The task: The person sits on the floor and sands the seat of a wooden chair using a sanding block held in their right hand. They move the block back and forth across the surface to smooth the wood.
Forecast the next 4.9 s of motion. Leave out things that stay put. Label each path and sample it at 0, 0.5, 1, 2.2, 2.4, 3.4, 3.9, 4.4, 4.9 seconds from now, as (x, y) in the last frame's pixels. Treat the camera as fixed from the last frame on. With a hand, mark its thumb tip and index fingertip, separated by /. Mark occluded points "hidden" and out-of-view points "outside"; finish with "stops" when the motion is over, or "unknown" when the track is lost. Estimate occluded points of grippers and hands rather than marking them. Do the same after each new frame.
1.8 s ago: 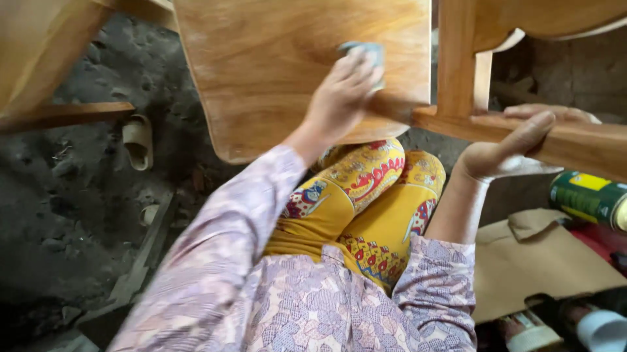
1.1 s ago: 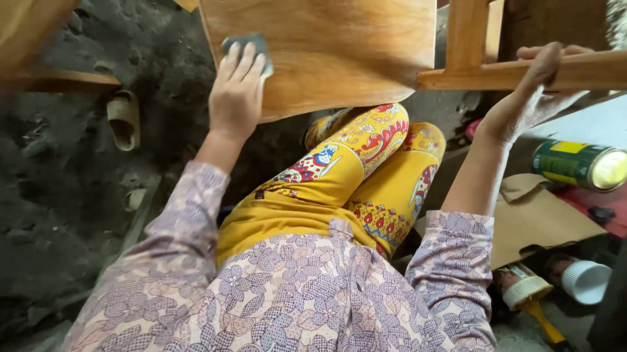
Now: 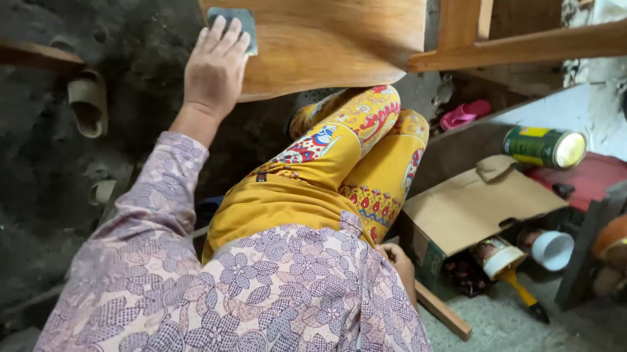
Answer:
blue-grey sanding block: (232, 32) (356, 44) (243, 60) (260, 34) (343, 39) (298, 50) (384, 39) (291, 61) (403, 32)
left hand: (251, 55)/(252, 37) (366, 66)/(368, 51) (256, 78)/(261, 62) (273, 56)/(273, 36) (347, 56)/(355, 44) (311, 71)/(313, 53) (377, 50)/(388, 36) (301, 83)/(306, 67) (401, 64)/(409, 45)
right hand: (377, 247)/(376, 251) (385, 245)/(383, 253) (391, 211)/(389, 228) (384, 207)/(378, 221) (393, 202)/(387, 217) (398, 202)/(390, 217) stops

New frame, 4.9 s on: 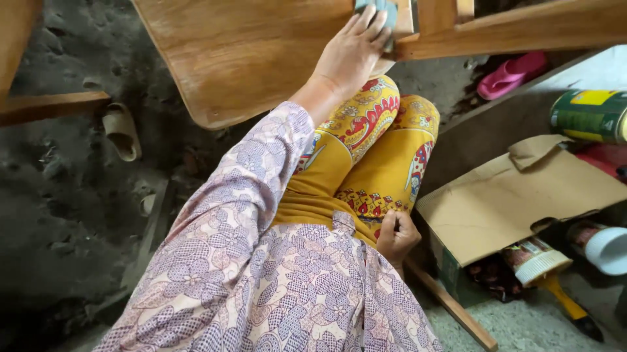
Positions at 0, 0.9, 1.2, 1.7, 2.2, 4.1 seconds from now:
blue-grey sanding block: (376, 20) (355, 39) (367, 33) (243, 116) (377, 4) outside
left hand: (380, 57)/(387, 32) (362, 68)/(369, 49) (370, 64)/(380, 46) (261, 132)/(264, 116) (370, 30)/(384, 14) outside
right hand: (394, 213)/(388, 225) (400, 207)/(393, 221) (397, 206)/(392, 220) (398, 209)/(391, 222) (400, 206)/(393, 222) (195, 20)/outside

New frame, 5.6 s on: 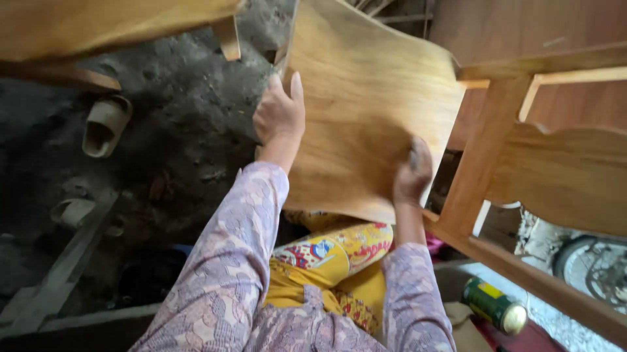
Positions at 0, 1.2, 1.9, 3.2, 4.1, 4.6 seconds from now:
blue-grey sanding block: (414, 159) (326, 82) (391, 68) (374, 38) (393, 52) (353, 73)
right hand: (406, 154)/(411, 136) (316, 97)/(318, 68) (375, 71)/(389, 48) (367, 44)/(366, 21) (387, 55)/(382, 35) (348, 87)/(350, 58)

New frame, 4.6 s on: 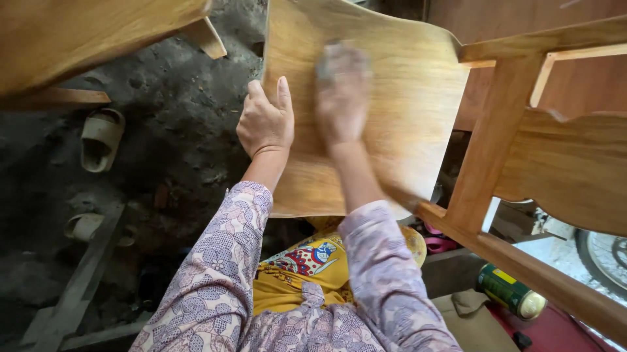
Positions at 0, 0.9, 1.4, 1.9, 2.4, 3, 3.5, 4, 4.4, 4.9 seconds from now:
blue-grey sanding block: (339, 65) (320, 40) (433, 46) (296, 26) (433, 51) (281, 4) (446, 135) (330, 175) (287, 212) (318, 224)
left hand: (283, 82)/(262, 93) (278, 79)/(258, 90) (279, 82)/(258, 92) (275, 82)/(257, 92) (279, 83)/(257, 94) (278, 82)/(257, 92) (281, 87)/(261, 99) (282, 121)/(252, 101) (261, 189)/(244, 168) (326, 242)/(321, 216)
right hand: (336, 80)/(334, 48) (303, 55)/(311, 26) (424, 48)/(427, 28) (294, 43)/(287, 16) (423, 55)/(424, 36) (277, 25)/outside (436, 140)/(446, 126) (326, 194)/(324, 170) (281, 229)/(274, 217) (318, 221)/(318, 213)

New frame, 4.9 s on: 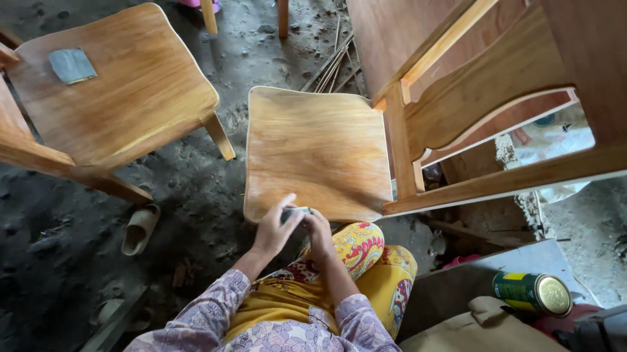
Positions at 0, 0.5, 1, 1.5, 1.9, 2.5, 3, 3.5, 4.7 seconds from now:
blue-grey sanding block: (297, 211) (277, 194) (315, 202) (329, 193) (301, 197) (296, 193) (341, 197) (267, 181) (275, 190)
left hand: (301, 214)/(294, 196) (289, 192)/(280, 193) (335, 217)/(334, 195) (345, 208)/(351, 194) (319, 215)/(323, 196) (315, 208)/(319, 199) (353, 213)/(359, 202) (281, 191)/(284, 176) (294, 201)/(295, 187)
right hand: (300, 216)/(299, 210) (309, 216)/(305, 211) (351, 225)/(348, 221) (360, 222)/(355, 219) (359, 223)/(355, 220) (353, 222)/(348, 219) (357, 222)/(353, 219) (353, 222)/(350, 218) (352, 225)/(350, 222)

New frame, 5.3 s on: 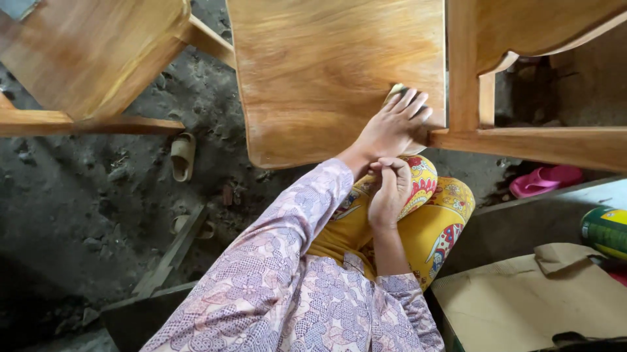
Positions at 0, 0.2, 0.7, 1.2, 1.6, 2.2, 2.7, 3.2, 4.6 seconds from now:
blue-grey sanding block: (406, 102) (360, 86) (292, 86) (398, 51) (269, 63) (408, 50) (251, 2) (383, 1) (267, 189)
left hand: (415, 133)/(430, 113) (373, 109)/(385, 92) (320, 96)/(317, 74) (413, 76)/(427, 56) (291, 69)/(283, 42) (422, 70)/(424, 52) (275, 0)/outside (389, 9)/(390, 0) (247, 176)/(261, 169)
right hand: (386, 164)/(383, 163) (381, 163)/(378, 162) (376, 165)/(373, 163) (379, 166)/(376, 163) (374, 167)/(372, 165) (379, 160)/(377, 156) (377, 158)/(376, 153) (382, 157)/(381, 152) (305, 196)/(309, 175)

